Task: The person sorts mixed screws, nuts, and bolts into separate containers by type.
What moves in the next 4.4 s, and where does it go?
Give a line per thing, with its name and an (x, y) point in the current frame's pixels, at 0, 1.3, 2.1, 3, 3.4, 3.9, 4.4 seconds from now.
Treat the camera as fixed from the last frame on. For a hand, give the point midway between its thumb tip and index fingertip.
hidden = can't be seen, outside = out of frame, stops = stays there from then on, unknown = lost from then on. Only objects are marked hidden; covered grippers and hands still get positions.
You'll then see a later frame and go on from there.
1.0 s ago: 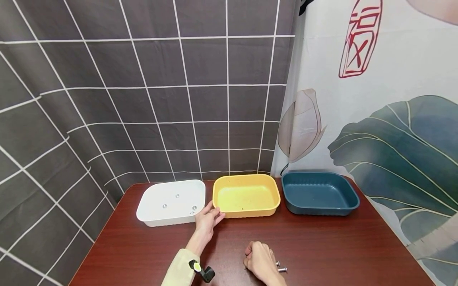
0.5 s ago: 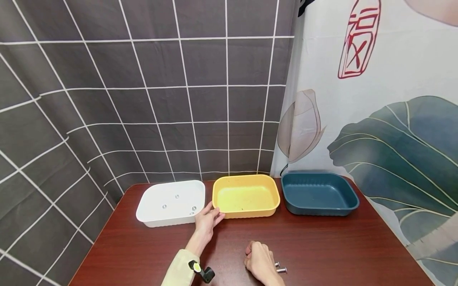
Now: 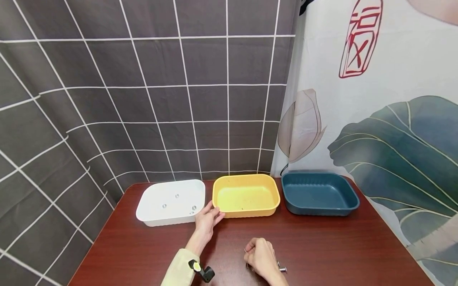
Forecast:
small dark screw: hidden (251, 206) (249, 195) hidden hidden hidden hidden
right hand: (250, 256) (254, 209) (253, 197) (253, 194) (252, 201) (250, 227) (249, 243)

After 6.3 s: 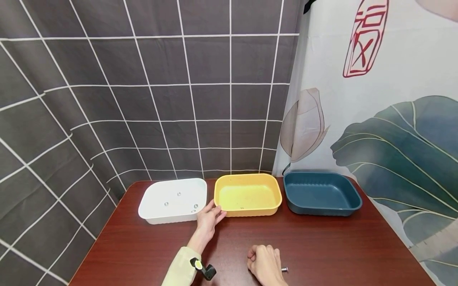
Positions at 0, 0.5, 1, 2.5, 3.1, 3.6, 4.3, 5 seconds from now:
small brass screw: hidden hidden (254, 225) (249, 190) (249, 188) (245, 206) stops
left hand: (221, 204) (221, 205) (221, 205) (221, 204) (221, 205) (221, 207) (218, 223) (226, 234)
right hand: (252, 263) (255, 253) (258, 227) (253, 191) (253, 191) (259, 192) (301, 203) (332, 212)

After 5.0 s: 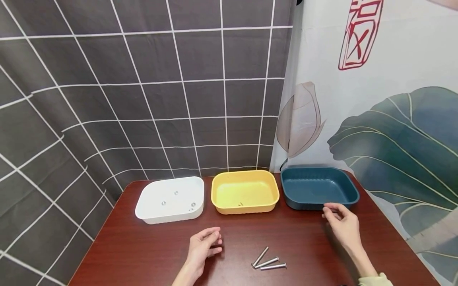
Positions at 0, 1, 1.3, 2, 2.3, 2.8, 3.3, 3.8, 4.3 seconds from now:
left hand: (223, 232) (228, 235) (230, 236) (243, 238) (247, 241) (255, 244) (259, 246) (263, 248) (266, 250)
right hand: (329, 208) (367, 200) (363, 198) stops

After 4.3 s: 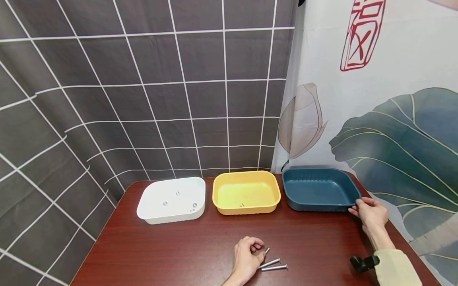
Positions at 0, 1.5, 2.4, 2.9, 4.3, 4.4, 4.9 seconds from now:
long silver bolt: (265, 254) (267, 221) (295, 194) (309, 189) (304, 183) stops
left hand: (267, 252) (271, 222) (301, 193) (314, 189) (280, 196) (278, 200) (267, 217)

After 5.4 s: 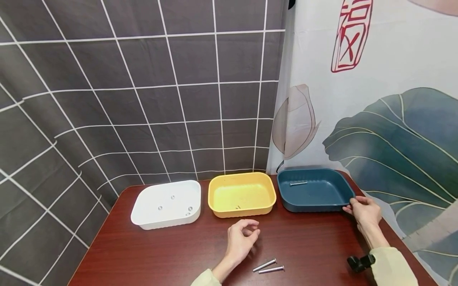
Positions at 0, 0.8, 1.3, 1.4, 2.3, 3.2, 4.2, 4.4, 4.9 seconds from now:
long silver bolt: (265, 265) (265, 265) (265, 265) (265, 265) (271, 263) (269, 258) (279, 222) (281, 215) (289, 204)
left hand: (262, 229) (268, 248) (271, 256) (272, 257) (275, 262) (273, 259) (283, 224) (286, 216) (294, 205)

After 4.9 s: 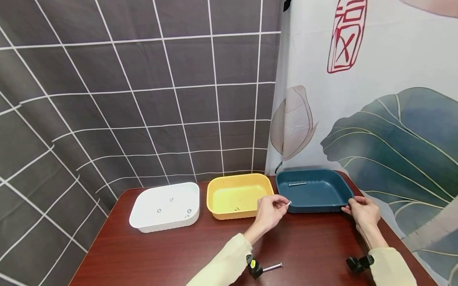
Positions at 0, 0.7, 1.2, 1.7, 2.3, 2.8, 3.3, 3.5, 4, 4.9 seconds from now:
long silver bolt: (287, 205) (300, 194) (302, 190) (307, 200) (307, 200) (307, 200) hidden hidden hidden hidden
left hand: (293, 205) (306, 194) (309, 191) (306, 187) (284, 202) (276, 215) (269, 223) (268, 229) (271, 245) (272, 261)

